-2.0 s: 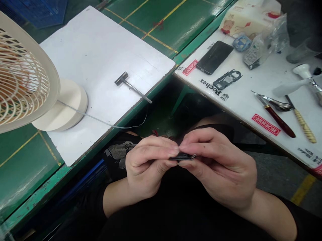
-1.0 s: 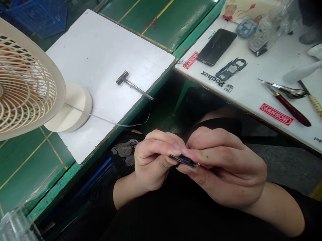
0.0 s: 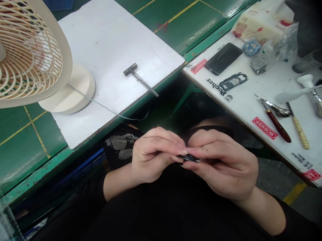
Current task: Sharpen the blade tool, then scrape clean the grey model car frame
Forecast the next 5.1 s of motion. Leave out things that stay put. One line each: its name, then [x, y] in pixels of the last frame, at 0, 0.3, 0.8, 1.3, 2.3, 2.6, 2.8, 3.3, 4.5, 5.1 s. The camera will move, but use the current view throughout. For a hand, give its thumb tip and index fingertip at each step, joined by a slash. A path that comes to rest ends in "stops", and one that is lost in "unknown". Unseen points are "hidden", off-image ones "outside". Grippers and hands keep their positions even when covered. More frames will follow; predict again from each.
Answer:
small dark grey model car panel: [188, 157] [191, 167] [186, 150] [185, 147] [188, 140] [189, 141] [191, 143] [191, 146] [191, 147] [188, 141]
left hand: [187, 164]/[191, 156] [190, 173]/[193, 165] [186, 158]/[187, 145] [186, 153]/[186, 145] [188, 143]/[191, 140] [186, 144]/[194, 140] [185, 146]/[194, 142] [184, 148]/[189, 148] [188, 151]/[193, 148] [187, 146]/[186, 142]
right hand: [180, 163]/[186, 157] [184, 169]/[189, 167] [180, 156]/[183, 146] [178, 153]/[182, 141] [183, 146]/[188, 133] [184, 145]/[188, 135] [184, 147]/[189, 136] [186, 149]/[187, 139] [189, 154]/[191, 145] [191, 146]/[189, 138]

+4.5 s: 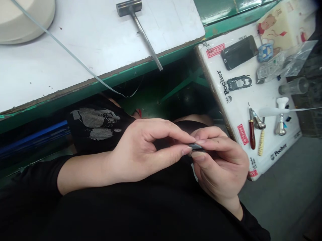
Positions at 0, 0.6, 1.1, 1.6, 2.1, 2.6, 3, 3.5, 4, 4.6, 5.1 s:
small dark grey model car panel: [195, 146] [192, 138] [223, 100] [241, 106] [235, 111] stops
thin black trim strip: hidden hidden [242, 135] [263, 134] [284, 134] [283, 108] [283, 100] [284, 86] [259, 85] [231, 89] [228, 100]
blade tool with dark red handle: [251, 129] [251, 129] [251, 129] [251, 129] [251, 129] [251, 129] [261, 130] [268, 127] [256, 127] [242, 129] [248, 134]
left hand: [191, 150]/[203, 149] [192, 143]/[192, 139] [225, 100]/[216, 97] [239, 107]/[237, 105] [277, 120]/[276, 117] [302, 113]/[274, 118] [303, 101]/[276, 103] [295, 86]/[277, 92] [270, 82]/[253, 93] [236, 89]/[231, 94] [232, 100]/[222, 105]
right hand: [188, 152]/[198, 144] [189, 142]/[197, 134] [248, 131]/[251, 126] [272, 133]/[276, 134] [271, 136]/[301, 136] [265, 130]/[279, 125] [260, 128]/[253, 129] [260, 131]/[280, 116] [248, 138]/[275, 119] [244, 140]/[251, 124] [243, 143]/[252, 127]

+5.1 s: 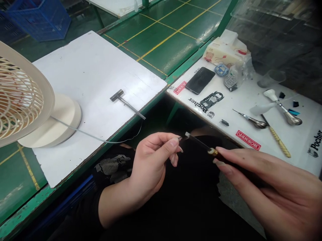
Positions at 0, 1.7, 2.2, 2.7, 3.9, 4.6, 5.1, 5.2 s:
small dark grey model car panel: [225, 123] [225, 123] [225, 123] [225, 123] [225, 123] [220, 123] [241, 121] [246, 122]
thin black trim strip: [182, 139] [190, 149] [189, 151] hidden [262, 131] [242, 128] [254, 124] [257, 124]
blade tool with dark red handle: [218, 155] [230, 165] [228, 166] [253, 141] [272, 141] stops
left hand: [183, 139]/[181, 142] [181, 150]/[188, 153] [184, 152]/[191, 157] [183, 141]/[182, 145] [222, 124]/[223, 120] [217, 125]/[218, 120] [251, 123]/[241, 120] [258, 123]/[245, 121]
right hand: [220, 164]/[212, 152] [241, 178]/[235, 166] [249, 188]/[233, 170] [257, 150]/[247, 141] [266, 130]/[264, 130] [247, 126]/[245, 126] [262, 119]/[258, 122] [263, 118]/[259, 124]

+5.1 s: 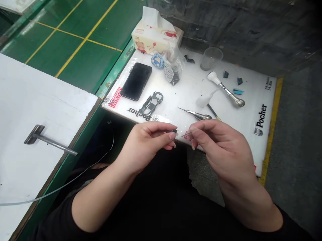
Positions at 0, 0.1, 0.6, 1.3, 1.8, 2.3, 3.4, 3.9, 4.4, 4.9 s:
small dark grey model car panel: [174, 133] [173, 139] [159, 157] [147, 165] [139, 173] [129, 197] [113, 236] [113, 238] outside outside
thin black trim strip: [185, 135] [183, 139] [162, 156] hidden hidden hidden hidden hidden hidden hidden
left hand: [181, 135]/[177, 129] [180, 140]/[175, 134] [165, 160]/[160, 151] [154, 169]/[150, 159] [149, 185]/[143, 168] [136, 202]/[125, 195] [117, 232]/outside outside outside outside
right hand: [189, 129]/[189, 131] [186, 132]/[186, 138] [164, 155]/[168, 164] [148, 164]/[151, 169] [141, 168]/[139, 172] [127, 199]/[122, 199] [123, 227]/outside [121, 226]/outside outside outside

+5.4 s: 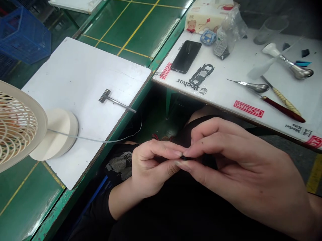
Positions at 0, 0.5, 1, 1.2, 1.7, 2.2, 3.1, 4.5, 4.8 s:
small dark grey model car panel: [184, 158] [179, 162] [170, 140] [163, 148] [150, 151] [148, 153] [151, 163] [163, 166] [163, 165]
left hand: [186, 167]/[178, 159] [183, 170]/[174, 164] [174, 146]/[168, 137] [164, 144]/[164, 140] [150, 151]/[146, 144] [146, 157]/[136, 147] [153, 172]/[145, 161] [167, 173]/[163, 166] [166, 176]/[161, 165]
right hand: [178, 161]/[185, 161] [177, 165]/[175, 164] [172, 142]/[169, 142] [166, 147]/[159, 148] [152, 156]/[149, 147] [152, 158]/[148, 154] [157, 162]/[151, 162] [162, 168]/[158, 168] [163, 167]/[158, 166]

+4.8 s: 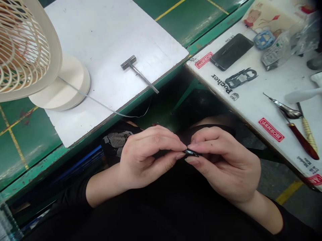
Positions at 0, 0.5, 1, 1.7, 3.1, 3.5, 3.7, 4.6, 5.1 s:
small dark grey model car panel: [190, 153] [188, 154] [187, 160] [183, 158] [168, 162] [167, 156] [167, 156] [168, 158] [169, 163]
left hand: [189, 164]/[193, 152] [186, 160]/[188, 155] [184, 164]/[190, 161] [181, 162]/[186, 159] [170, 165]/[170, 161] [169, 157]/[169, 153] [169, 157]/[168, 152] [172, 162]/[171, 156] [176, 174]/[173, 163]
right hand: [183, 155]/[188, 151] [181, 156]/[184, 152] [180, 159]/[183, 162] [177, 163]/[185, 155] [169, 165]/[172, 165] [182, 160]/[180, 161] [183, 160]/[182, 160] [184, 160]/[182, 160] [183, 167]/[177, 166]

